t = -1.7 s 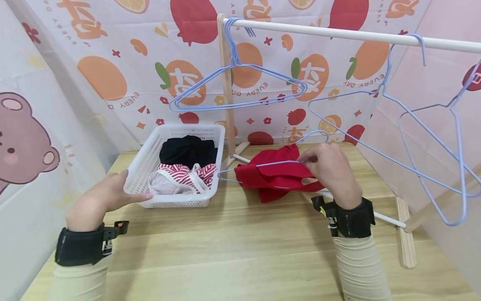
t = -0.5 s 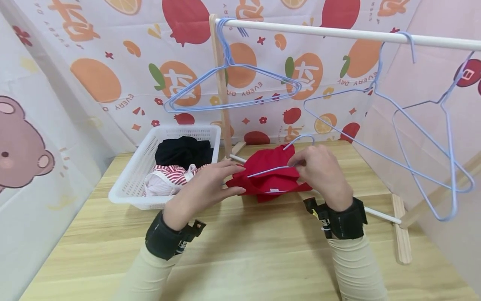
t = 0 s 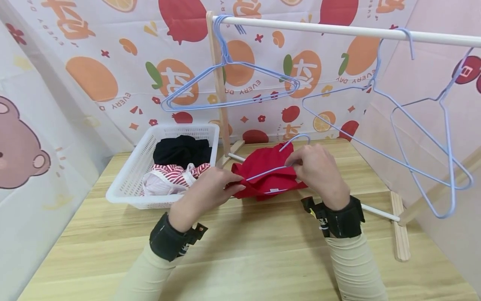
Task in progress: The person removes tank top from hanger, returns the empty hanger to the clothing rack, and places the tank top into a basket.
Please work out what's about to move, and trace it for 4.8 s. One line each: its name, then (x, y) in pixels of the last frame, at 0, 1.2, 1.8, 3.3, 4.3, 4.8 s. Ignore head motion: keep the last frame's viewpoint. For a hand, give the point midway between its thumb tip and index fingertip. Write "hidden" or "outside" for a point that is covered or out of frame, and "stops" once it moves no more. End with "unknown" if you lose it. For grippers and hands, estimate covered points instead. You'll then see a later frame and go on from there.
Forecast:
blue wire hanger: (279, 178) (288, 174) (294, 171) (294, 170) (280, 172) (275, 178)
left hand: (232, 187) (227, 184) (223, 186) (212, 186) (215, 188) (219, 190)
right hand: (278, 164) (288, 160) (295, 158) (295, 155) (281, 158) (278, 165)

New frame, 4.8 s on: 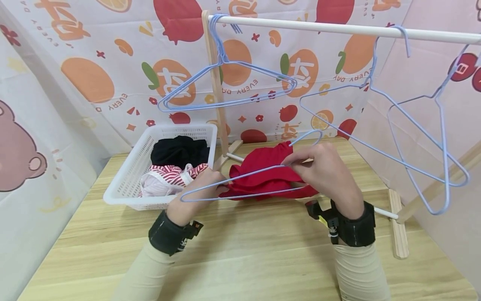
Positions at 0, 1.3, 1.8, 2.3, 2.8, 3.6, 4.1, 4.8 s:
left hand: (217, 191) (217, 195) (218, 197) (218, 194) (182, 186) (135, 184) (122, 192) (115, 196)
right hand: (276, 164) (280, 163) (280, 163) (281, 164) (282, 163) (284, 162) stops

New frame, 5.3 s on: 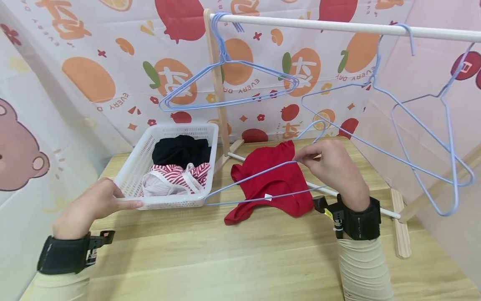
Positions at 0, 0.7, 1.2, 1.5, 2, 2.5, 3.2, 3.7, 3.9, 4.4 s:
blue wire hanger: (283, 176) (275, 157) (266, 126) (266, 112) (279, 106) (284, 89) (278, 77) (277, 96) stops
right hand: (286, 158) (277, 136) (268, 101) (266, 89) (274, 84) (282, 69) (279, 54) (278, 68) (278, 69) (280, 57)

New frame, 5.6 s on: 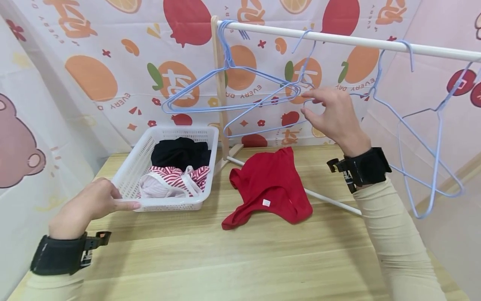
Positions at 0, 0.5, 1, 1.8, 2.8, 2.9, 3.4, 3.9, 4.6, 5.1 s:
right hand: (289, 100) (281, 138) (268, 157) (251, 163) (250, 171) (250, 171) (251, 172) (255, 171) (261, 165) (258, 159)

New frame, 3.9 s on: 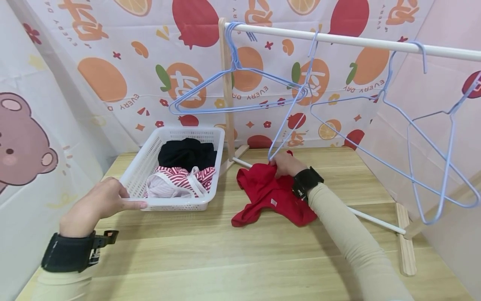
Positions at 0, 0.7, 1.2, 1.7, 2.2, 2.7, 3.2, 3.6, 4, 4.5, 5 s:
red tank top: (272, 191) (273, 189) (271, 185) (266, 181) (255, 175) (247, 170) (235, 167) (225, 165) (215, 159) (203, 147) (189, 134)
right hand: (261, 173) (266, 166) (264, 161) (259, 157) (251, 149) (240, 146) (227, 142) (213, 140) (204, 132) (193, 122) (181, 109)

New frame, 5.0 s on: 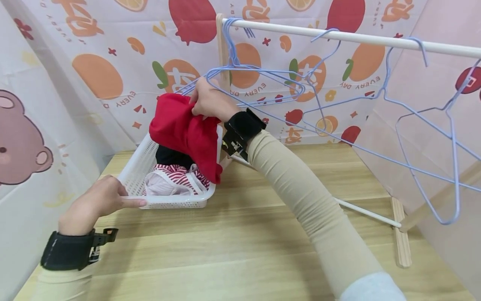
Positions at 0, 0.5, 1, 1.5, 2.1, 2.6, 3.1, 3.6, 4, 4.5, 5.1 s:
red tank top: (189, 131) (179, 122) (174, 125) (173, 135) (176, 147) (174, 154) (174, 156) (174, 159) (174, 160) (174, 163) (175, 166)
right hand: (179, 106) (170, 100) (165, 102) (165, 112) (167, 123) (164, 131) (165, 134) (166, 138) (166, 141) (168, 145) (170, 150)

